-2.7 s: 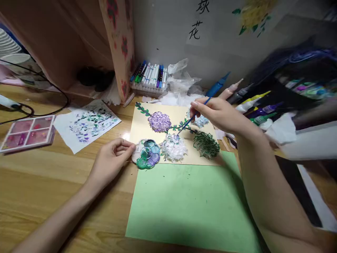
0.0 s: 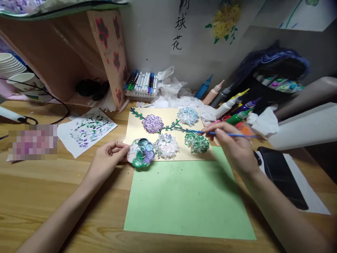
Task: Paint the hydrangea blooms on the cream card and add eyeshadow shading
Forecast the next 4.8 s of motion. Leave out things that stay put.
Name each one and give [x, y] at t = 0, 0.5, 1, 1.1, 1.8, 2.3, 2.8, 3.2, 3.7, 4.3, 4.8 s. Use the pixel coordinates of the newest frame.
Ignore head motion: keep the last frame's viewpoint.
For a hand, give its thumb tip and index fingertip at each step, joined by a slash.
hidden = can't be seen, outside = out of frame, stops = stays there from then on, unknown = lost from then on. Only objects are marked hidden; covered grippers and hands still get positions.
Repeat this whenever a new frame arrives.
thin blue paintbrush: [219, 134] [209, 158] [206, 160] [205, 159] [207, 161] [205, 162] [181, 177] [176, 177] [176, 179] [169, 181] [165, 175]
right hand: [217, 130]/[205, 132] [207, 157]/[201, 156] [203, 160]/[197, 159] [203, 159]/[197, 158] [204, 161]/[197, 160] [203, 162]/[197, 161] [181, 180]/[171, 176] [176, 178]/[166, 174] [177, 181]/[166, 176] [168, 181]/[157, 178] [165, 173]/[155, 171]

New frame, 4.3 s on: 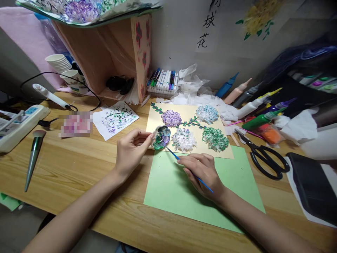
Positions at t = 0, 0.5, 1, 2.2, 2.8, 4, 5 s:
thin blue paintbrush: [187, 167] [185, 160] [186, 159] [185, 160] [203, 171] [229, 153] [223, 152]
right hand: [186, 168]/[177, 163] [184, 159]/[176, 155] [184, 158]/[177, 155] [183, 159]/[177, 157] [199, 169]/[189, 163] [232, 151]/[218, 149] [224, 152]/[213, 149]

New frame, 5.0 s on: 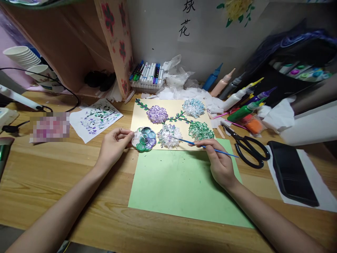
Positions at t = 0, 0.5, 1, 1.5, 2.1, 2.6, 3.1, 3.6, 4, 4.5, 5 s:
thin blue paintbrush: [206, 147] [177, 160] [170, 158] [172, 158] [175, 156] [176, 156] [191, 153] [204, 151] [208, 148] [207, 151] [209, 157]
right hand: [207, 147]/[196, 145] [179, 164]/[168, 157] [170, 160]/[159, 156] [173, 159]/[161, 156] [176, 156]/[163, 154] [178, 156]/[164, 155] unknown

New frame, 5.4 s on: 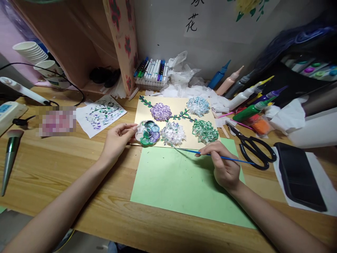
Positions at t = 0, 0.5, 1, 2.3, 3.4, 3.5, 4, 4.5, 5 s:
thin blue paintbrush: [213, 155] [185, 156] [182, 152] [209, 160] [191, 165] [185, 162] [179, 153] [175, 145] [199, 143]
left hand: [139, 127]/[138, 126] [138, 127]/[138, 126] [138, 130]/[139, 127] [140, 129]/[138, 127] [139, 129]/[138, 127] [139, 129]/[139, 127] [139, 132]/[140, 129] [138, 135]/[141, 131] [137, 131]/[138, 129]
right hand: [213, 153]/[203, 155] [183, 158]/[172, 154] [181, 151]/[172, 151] [208, 159]/[199, 159] [188, 165]/[178, 161] [182, 163]/[172, 158] [176, 153]/[169, 151] [169, 143]/[163, 147] [197, 141]/[185, 142]

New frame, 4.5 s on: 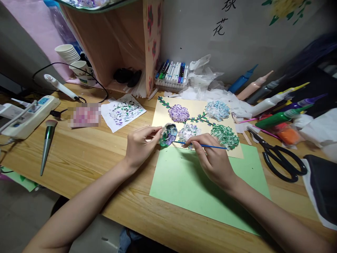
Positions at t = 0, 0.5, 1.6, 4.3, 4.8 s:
thin blue paintbrush: [199, 145] [226, 145] [239, 155] hidden hidden
left hand: [162, 132]/[164, 129] [160, 129]/[160, 126] [161, 127]/[158, 127] [156, 131]/[156, 130] [157, 130]/[157, 129]
right hand: [194, 143]/[186, 146] [224, 143]/[210, 143] [242, 153]/[232, 152] unknown

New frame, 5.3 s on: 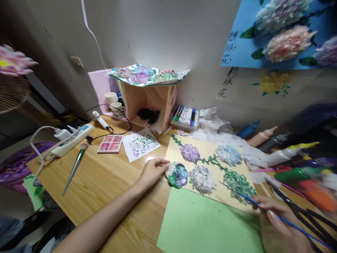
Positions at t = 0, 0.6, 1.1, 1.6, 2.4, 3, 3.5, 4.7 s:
thin blue paintbrush: [271, 213] [268, 214] [243, 208] [198, 180] [200, 179] [197, 180] [271, 218] [260, 222]
right hand: [264, 209]/[262, 210] [258, 207]/[251, 209] [229, 202]/[217, 198] [188, 180]/[184, 186] [188, 178]/[185, 186] [188, 178]/[184, 186] [264, 210]/[255, 211] [248, 216]/[238, 213]

